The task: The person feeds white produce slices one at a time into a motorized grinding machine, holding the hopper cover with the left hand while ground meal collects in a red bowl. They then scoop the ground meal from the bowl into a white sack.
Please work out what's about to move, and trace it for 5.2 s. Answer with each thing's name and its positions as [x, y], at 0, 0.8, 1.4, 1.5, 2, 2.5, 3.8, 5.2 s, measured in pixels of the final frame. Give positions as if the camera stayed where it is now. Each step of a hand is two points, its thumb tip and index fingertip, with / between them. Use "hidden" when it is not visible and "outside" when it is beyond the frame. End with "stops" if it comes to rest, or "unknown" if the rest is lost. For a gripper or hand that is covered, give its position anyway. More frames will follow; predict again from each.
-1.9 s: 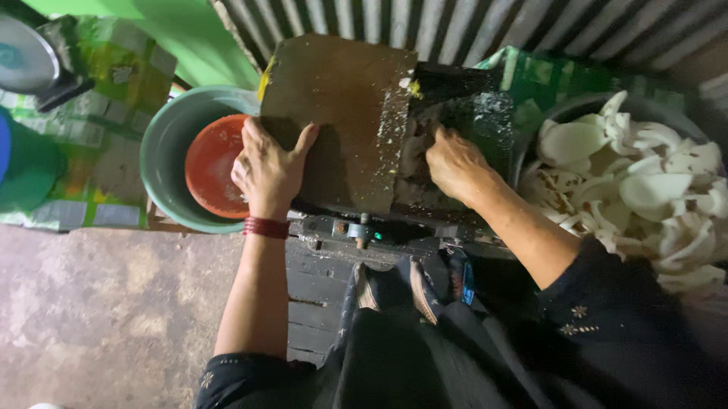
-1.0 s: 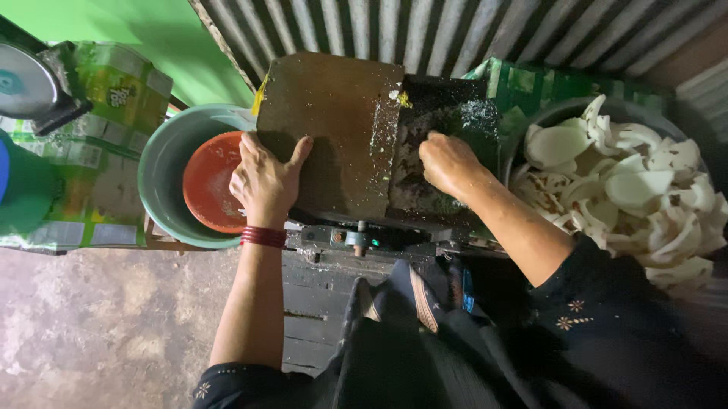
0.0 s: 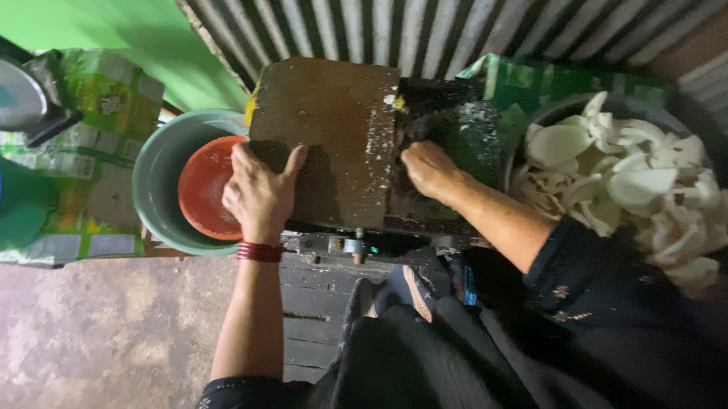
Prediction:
white produce slice: [557, 144] [571, 124] [416, 134] [414, 139] [412, 146] [414, 152] [409, 157] [406, 168]
right hand: [414, 167]/[419, 170] [583, 110]/[574, 92] [440, 141]/[431, 125] [437, 143]/[431, 136] [427, 163]/[429, 154] [434, 161]/[438, 159] [430, 165]/[429, 166] [420, 174]/[422, 175]

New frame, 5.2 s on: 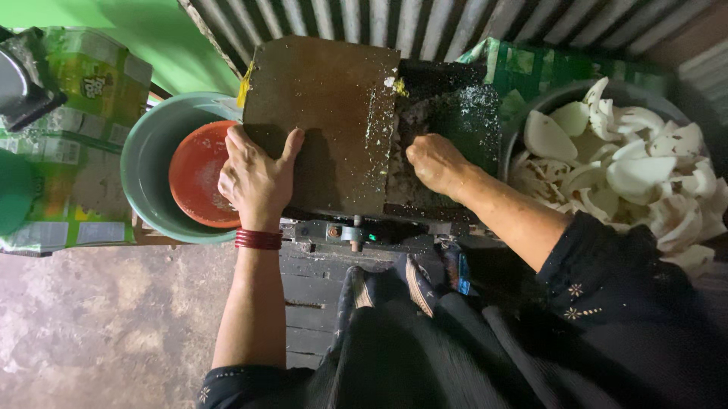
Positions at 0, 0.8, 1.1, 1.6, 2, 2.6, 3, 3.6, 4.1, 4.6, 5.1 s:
white produce slice: [548, 136] [570, 122] [587, 112] [416, 127] [412, 130] [410, 137] [405, 140] [407, 143] [403, 146] [409, 151] [401, 155]
right hand: [417, 161]/[420, 163] [507, 104]/[532, 88] [610, 94]/[604, 72] [434, 132]/[427, 99] [439, 140]/[432, 124] [434, 153]/[437, 156] [429, 160]/[430, 153] [435, 153]/[431, 142] [424, 153]/[419, 148] [432, 158]/[428, 148] [421, 159]/[424, 162]

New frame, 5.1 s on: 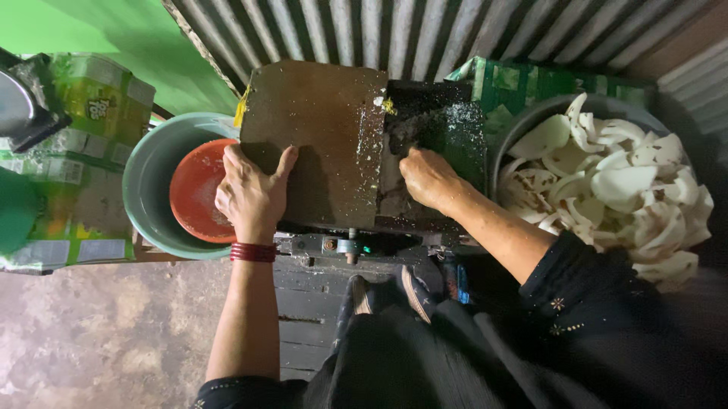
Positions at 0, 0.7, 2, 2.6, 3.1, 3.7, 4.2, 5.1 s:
white produce slice: [543, 136] [543, 136] [531, 137] [543, 97] [408, 142] [398, 156] stops
right hand: [412, 174]/[415, 177] [414, 176]/[416, 179] [528, 112]/[526, 109] [554, 109]/[567, 82] [418, 161]/[420, 150] [422, 189]/[432, 180] [423, 175]/[420, 166] [418, 176]/[416, 159]

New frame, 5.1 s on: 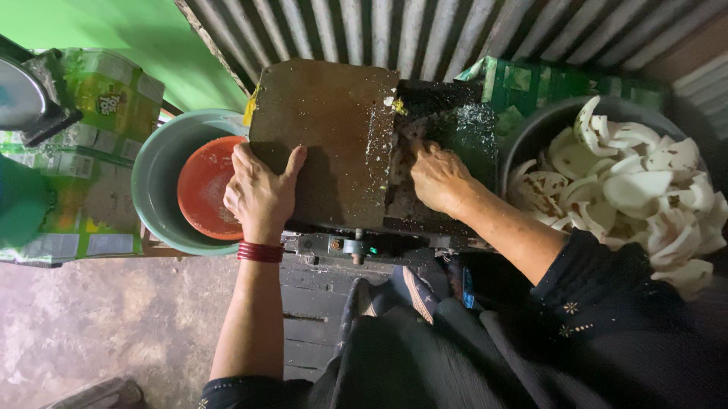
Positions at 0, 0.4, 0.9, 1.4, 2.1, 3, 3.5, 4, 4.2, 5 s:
white produce slice: [587, 123] [587, 123] [587, 123] [587, 123] [587, 123] [587, 123] [587, 123] [591, 121] [571, 135] [552, 147]
left hand: [303, 149]/[248, 149] [301, 147]/[247, 149] [304, 148]/[251, 151] [304, 149]/[249, 148] [304, 149]/[251, 151] [305, 149]/[247, 147] [302, 150]/[232, 144] [301, 153]/[246, 150] stops
right hand: [427, 178]/[424, 161] [433, 176]/[432, 172] [431, 171]/[432, 163] [430, 176]/[433, 184] [434, 170]/[435, 169] [424, 175]/[424, 176] [414, 176]/[414, 177] [592, 127]/[602, 110] [571, 140]/[575, 132] [575, 168]/[578, 124]

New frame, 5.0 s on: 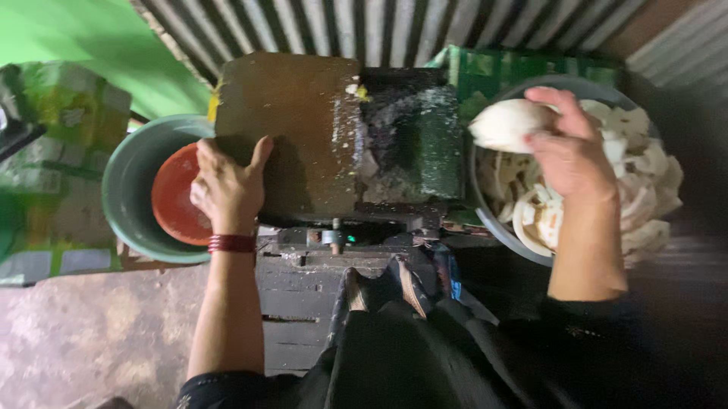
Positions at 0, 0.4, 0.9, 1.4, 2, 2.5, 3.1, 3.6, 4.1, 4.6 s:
white produce slice: [510, 125] [391, 144] [382, 148] [376, 154] [374, 153] [377, 155] stops
right hand: [532, 143]/[532, 101] [410, 161]/[400, 126] [406, 154]/[411, 147] [401, 160]/[402, 158] [389, 159]/[386, 145] [399, 162]/[399, 161] [397, 157]/[396, 160] [393, 156]/[393, 159] [401, 158]/[401, 161] [395, 157]/[399, 160]

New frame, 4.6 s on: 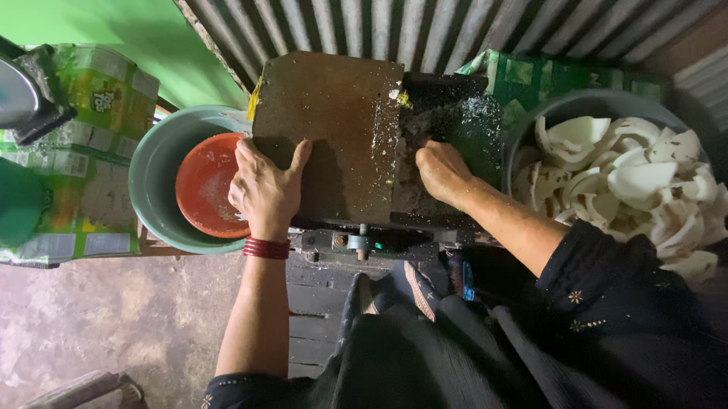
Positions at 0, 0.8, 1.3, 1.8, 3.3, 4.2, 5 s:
white produce slice: [577, 133] [577, 133] [580, 138] [596, 116] [410, 127] [409, 149] [407, 143]
right hand: [426, 165]/[430, 167] [428, 154]/[428, 146] [565, 159]/[559, 126] [607, 103]/[603, 71] [431, 140]/[427, 125] [434, 156]/[432, 142] [424, 152]/[424, 144]

